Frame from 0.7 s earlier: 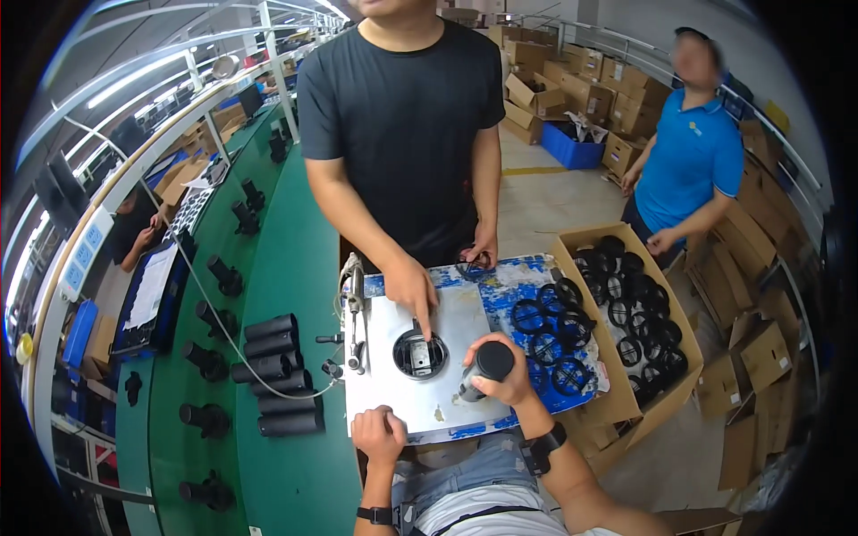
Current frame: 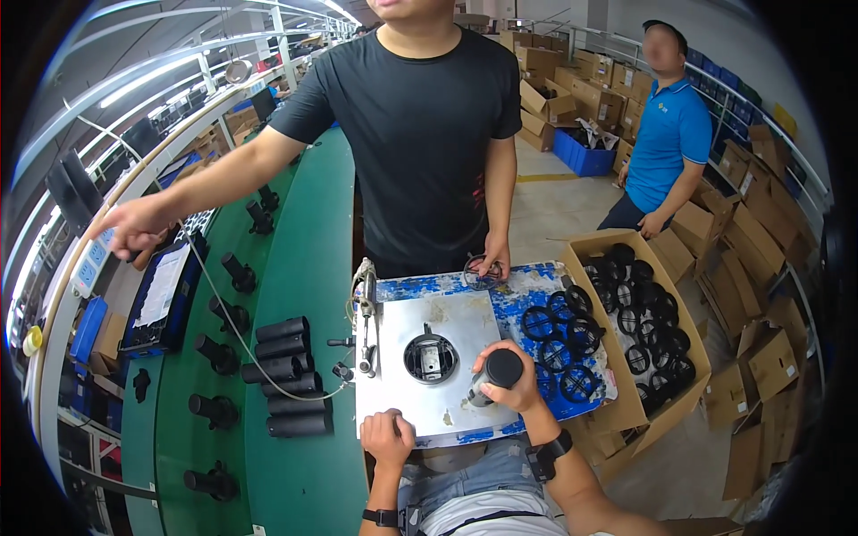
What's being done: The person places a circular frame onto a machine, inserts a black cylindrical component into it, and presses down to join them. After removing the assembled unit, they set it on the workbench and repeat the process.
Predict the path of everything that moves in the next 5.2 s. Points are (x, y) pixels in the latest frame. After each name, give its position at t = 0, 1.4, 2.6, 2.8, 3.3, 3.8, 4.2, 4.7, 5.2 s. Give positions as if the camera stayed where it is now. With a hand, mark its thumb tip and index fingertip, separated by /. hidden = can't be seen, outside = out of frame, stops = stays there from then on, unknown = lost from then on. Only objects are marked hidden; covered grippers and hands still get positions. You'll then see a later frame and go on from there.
black cylindrical tube: (497, 374) (412, 337) (418, 348) (419, 344) (418, 336) (491, 430) (425, 493) (228, 498) (204, 473)
black circular frame: (430, 358) (430, 358) (430, 358) (430, 358) (430, 358) (430, 429) (414, 487) (260, 495) (224, 472)
left hand: (397, 419)/(399, 419) (407, 420)/(406, 416) (348, 375)/(351, 371) (337, 333)/(337, 329) (344, 338)/(334, 350) (389, 438)/(363, 397) (414, 490)/(393, 456) (246, 479)/(233, 480) (212, 452)/(196, 462)
right hand: (485, 389)/(485, 357) (430, 336)/(424, 310) (427, 346)/(430, 327) (429, 342)/(431, 324) (418, 359)/(420, 335) (406, 426)/(401, 389) (430, 475)/(416, 453) (465, 415)/(463, 413) (469, 415)/(467, 414)

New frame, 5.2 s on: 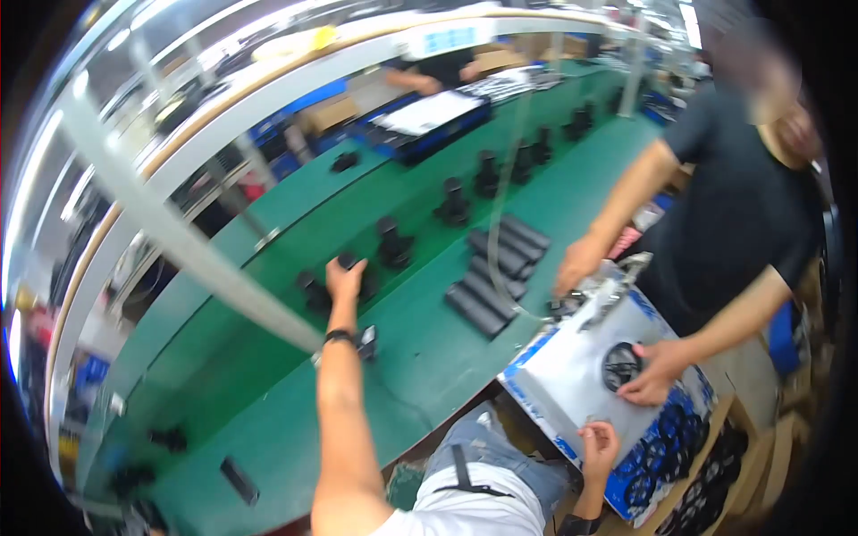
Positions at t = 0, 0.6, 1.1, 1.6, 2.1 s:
black cylindrical tube: (350, 272) (370, 268) stops
black cylindrical tube: (475, 310) (475, 310) (474, 316) (432, 347) (513, 420)
left hand: (362, 262)/(338, 257) (446, 376)/(444, 362) (466, 311)/(472, 290) (424, 363)/(436, 340) (514, 434)/(512, 402)
right hand: (588, 430)/(588, 428) (648, 464)/(654, 459) (609, 438)/(614, 438) (601, 447)/(609, 445) (502, 455)/(520, 423)

